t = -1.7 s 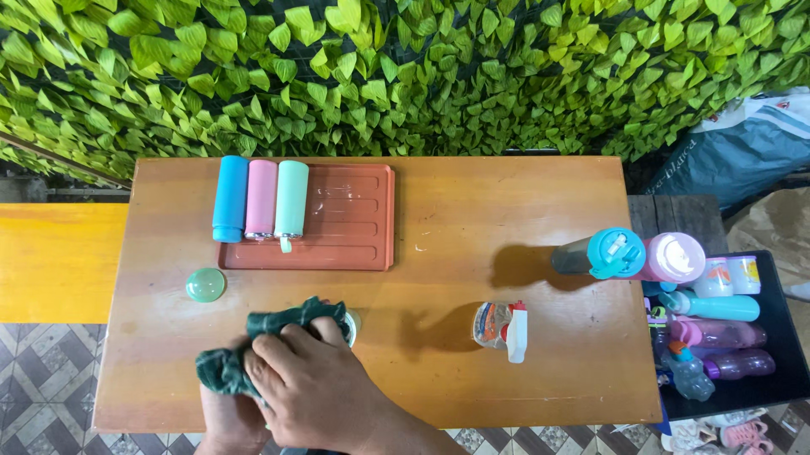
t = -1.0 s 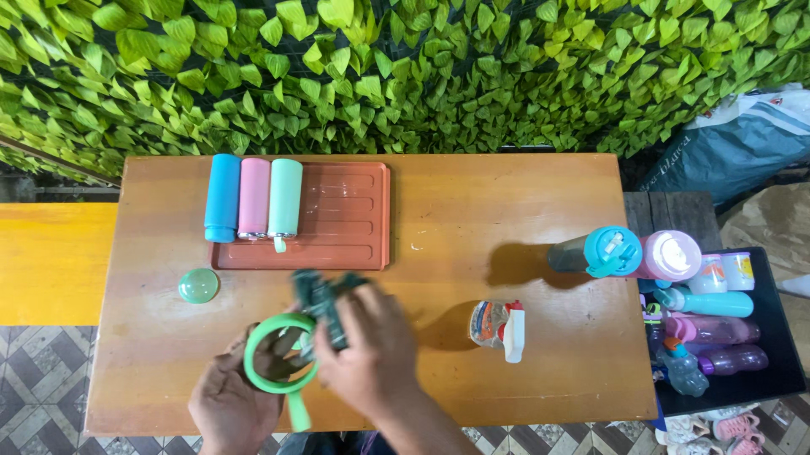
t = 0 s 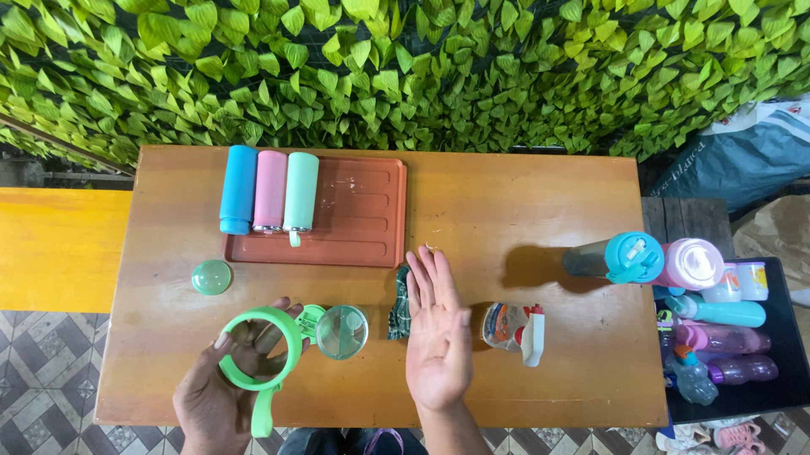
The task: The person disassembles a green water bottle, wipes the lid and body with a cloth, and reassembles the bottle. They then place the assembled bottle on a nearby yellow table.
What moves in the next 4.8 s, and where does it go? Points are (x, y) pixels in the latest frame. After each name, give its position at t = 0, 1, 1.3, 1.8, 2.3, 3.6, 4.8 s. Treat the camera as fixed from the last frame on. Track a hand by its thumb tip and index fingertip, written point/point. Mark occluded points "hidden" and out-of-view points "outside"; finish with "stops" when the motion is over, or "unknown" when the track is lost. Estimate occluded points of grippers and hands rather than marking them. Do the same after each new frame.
dark green checked cloth: (400, 307) (400, 307) (400, 307) (400, 307) (400, 307) (435, 311) (231, 415)
green lid ring with strap: (259, 349) (261, 319) (278, 316) stops
translucent green dome cap: (211, 277) (211, 277) (211, 277) (210, 288) (201, 290) (283, 350) hidden
left hand: (218, 338)/(272, 309) (260, 311)/(268, 310) (287, 323)/(266, 310) (236, 297)/(195, 271) (228, 297)/(195, 270) (255, 327)/(308, 325) (247, 346)/(267, 362)
right hand: (463, 314)/(439, 256) (266, 354)/(279, 323) (271, 347)/(286, 319) (271, 339)/(285, 311) (272, 330)/(281, 300) (445, 335)/(461, 321) (248, 413)/(261, 390)

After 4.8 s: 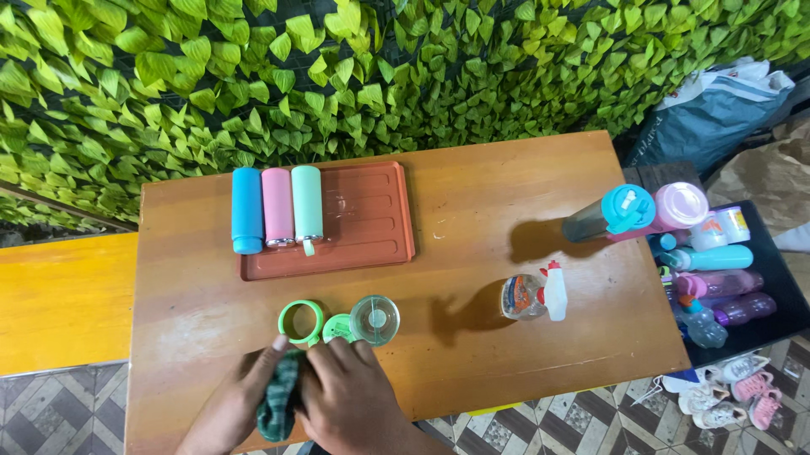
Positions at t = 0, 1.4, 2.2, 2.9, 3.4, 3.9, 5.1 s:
dark green checked cloth: (280, 394) (295, 344) (442, 272) (422, 300) stops
translucent green dome cap: hidden (312, 402) (299, 364) (290, 349) (313, 332) (383, 293) (341, 329)
green lid insert with spout: (339, 330) (339, 330) (339, 330) (339, 330) (339, 330) (339, 330) (291, 357)
left hand: (277, 344)/(295, 362) (303, 383)/(294, 400) (285, 357)/(286, 383) (280, 343)/(281, 378) (310, 322)/(314, 360) (357, 365)/(347, 309) (319, 374)/(297, 324)
right hand: (291, 399)/(301, 374) (305, 374)/(303, 371) (418, 292)/(434, 289) (467, 291)/(442, 253) (330, 316)/(308, 291) (412, 272)/(376, 272) (328, 330)/(319, 317)

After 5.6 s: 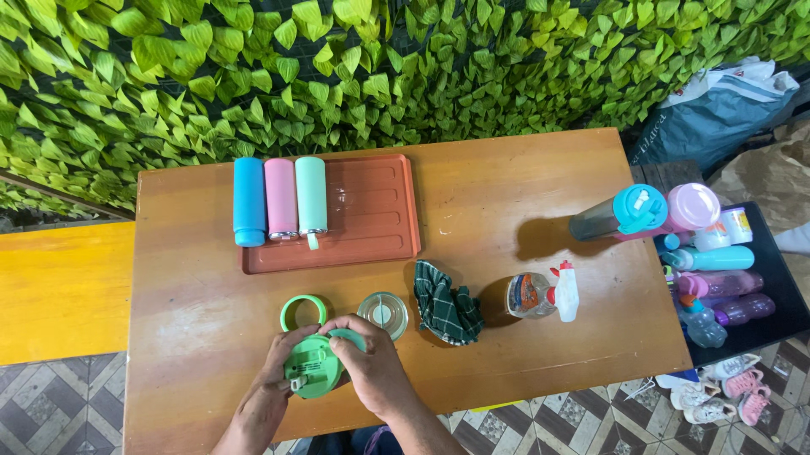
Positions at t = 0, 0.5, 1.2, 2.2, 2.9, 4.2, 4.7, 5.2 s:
translucent green dome cap: (346, 345) (343, 349) (344, 356) (334, 360) (321, 366) (293, 359) (289, 357) (300, 367)
green lid insert with spout: (311, 367) (309, 371) (303, 373) (305, 380) (299, 373) (292, 362) (290, 357) (298, 369)
left hand: (293, 378)/(314, 327) (292, 388)/(308, 338) (306, 387)/(307, 342) (288, 370)/(306, 349) (291, 375)/(300, 352) (266, 355)/(290, 334) (271, 352)/(289, 336) (282, 350)/(302, 338)
right hand: (334, 341)/(321, 338) (333, 345)/(319, 343) (324, 367)/(321, 343) (306, 374)/(313, 351) (301, 380)/(309, 356) (292, 371)/(298, 331) (302, 365)/(294, 353) (290, 402)/(302, 338)

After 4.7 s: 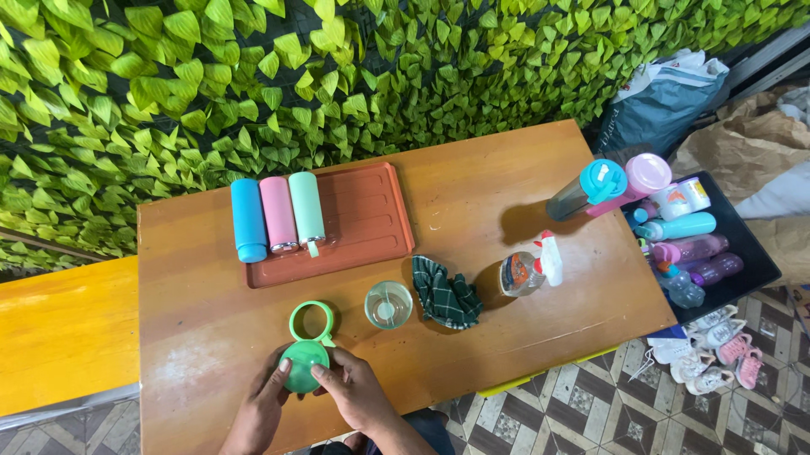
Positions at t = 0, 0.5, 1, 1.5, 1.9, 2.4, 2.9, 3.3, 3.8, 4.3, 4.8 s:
translucent green dome cap: (304, 367) (316, 373) (318, 359) (316, 361) (315, 364) (308, 363) (298, 370) stops
left hand: (285, 365)/(299, 349) (296, 362)/(313, 349) (287, 386)/(297, 355) (289, 379)/(301, 354) (284, 381)/(295, 357) (277, 383)/(291, 358) (278, 376)/(290, 349) (279, 383)/(289, 352) (272, 372)/(290, 348) stops
right hand: (318, 369)/(308, 361) (313, 403)/(316, 341) (308, 388)/(335, 329) (310, 392)/(328, 331) (309, 396)/(323, 336) (304, 391)/(320, 335) (305, 401)/(306, 347) (302, 406)/(310, 342) (293, 402)/(313, 337) (286, 397)/(319, 340) (281, 393)/(316, 343)

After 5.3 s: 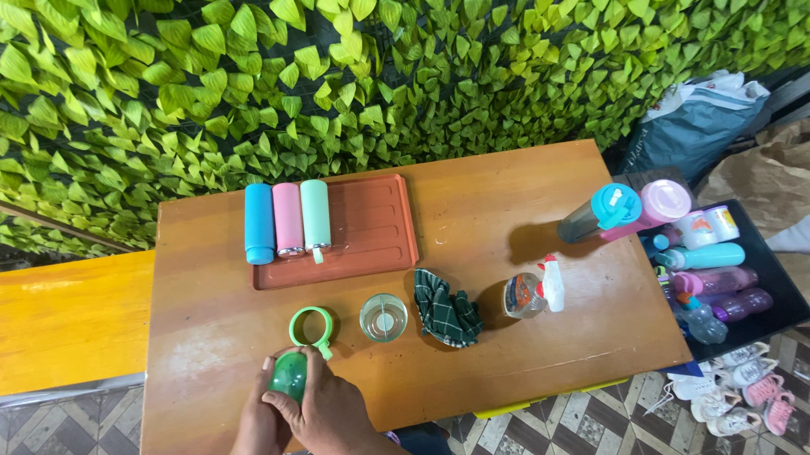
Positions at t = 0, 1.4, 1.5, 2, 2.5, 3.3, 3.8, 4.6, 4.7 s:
green lid ring with strap: (311, 327) (311, 327) (311, 327) (302, 336) (314, 347) (319, 343) (320, 345) (309, 369) (309, 367)
translucent green dome cap: (290, 375) (343, 357) (349, 361) (340, 359) (343, 347) (310, 359) (312, 360) (305, 375) (305, 374)
green lid insert with spout: (289, 377) (336, 358) (340, 362) (336, 360) (338, 351) (313, 357) (313, 358) (304, 375) (304, 373)
left hand: (265, 360)/(296, 352) (291, 342)/(298, 340) (286, 340)/(282, 334) (286, 334)/(284, 324) (299, 345)/(314, 347) (285, 349)/(304, 345) (281, 353)/(305, 346) (271, 364)/(296, 357) (272, 366)/(297, 356)
right hand: (270, 395)/(305, 347) (357, 327)/(336, 339) (360, 332)/(340, 341) (352, 346)/(341, 334) (336, 337)/(349, 333) (324, 351)/(319, 342) (328, 355)/(324, 344) (305, 389)/(327, 340) (298, 407)/(327, 341)

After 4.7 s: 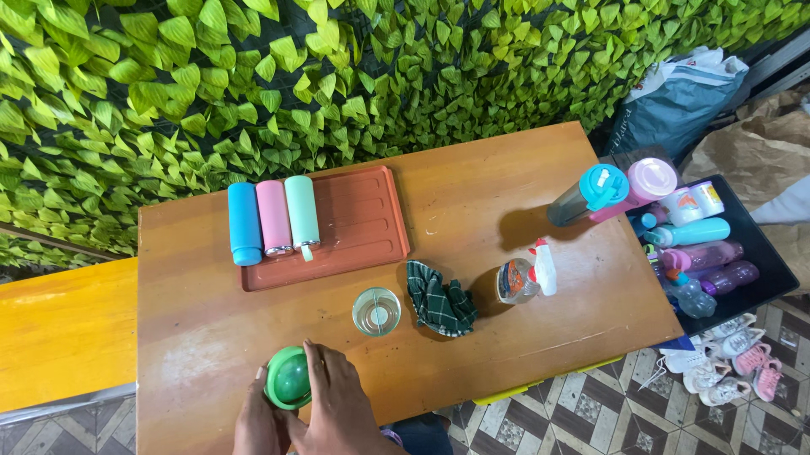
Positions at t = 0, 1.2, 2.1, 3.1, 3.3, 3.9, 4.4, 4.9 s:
green lid ring with strap: (290, 377) (309, 373) (303, 392) (290, 377) stops
green lid insert with spout: (291, 379) (308, 373) (302, 393) (291, 378) stops
left hand: (258, 374)/(285, 361) (327, 394)/(293, 344) (285, 383)/(293, 370) (273, 381)/(282, 363) (272, 383)/(281, 364) (273, 381)/(283, 366) (288, 392)/(286, 359) (288, 393)/(284, 358)
right hand: (286, 415)/(312, 345) (337, 347)/(306, 350) (323, 358)/(301, 369) (305, 382)/(299, 349) (305, 379)/(301, 345) (283, 409)/(297, 356) (288, 405)/(303, 346) (302, 387)/(303, 349)

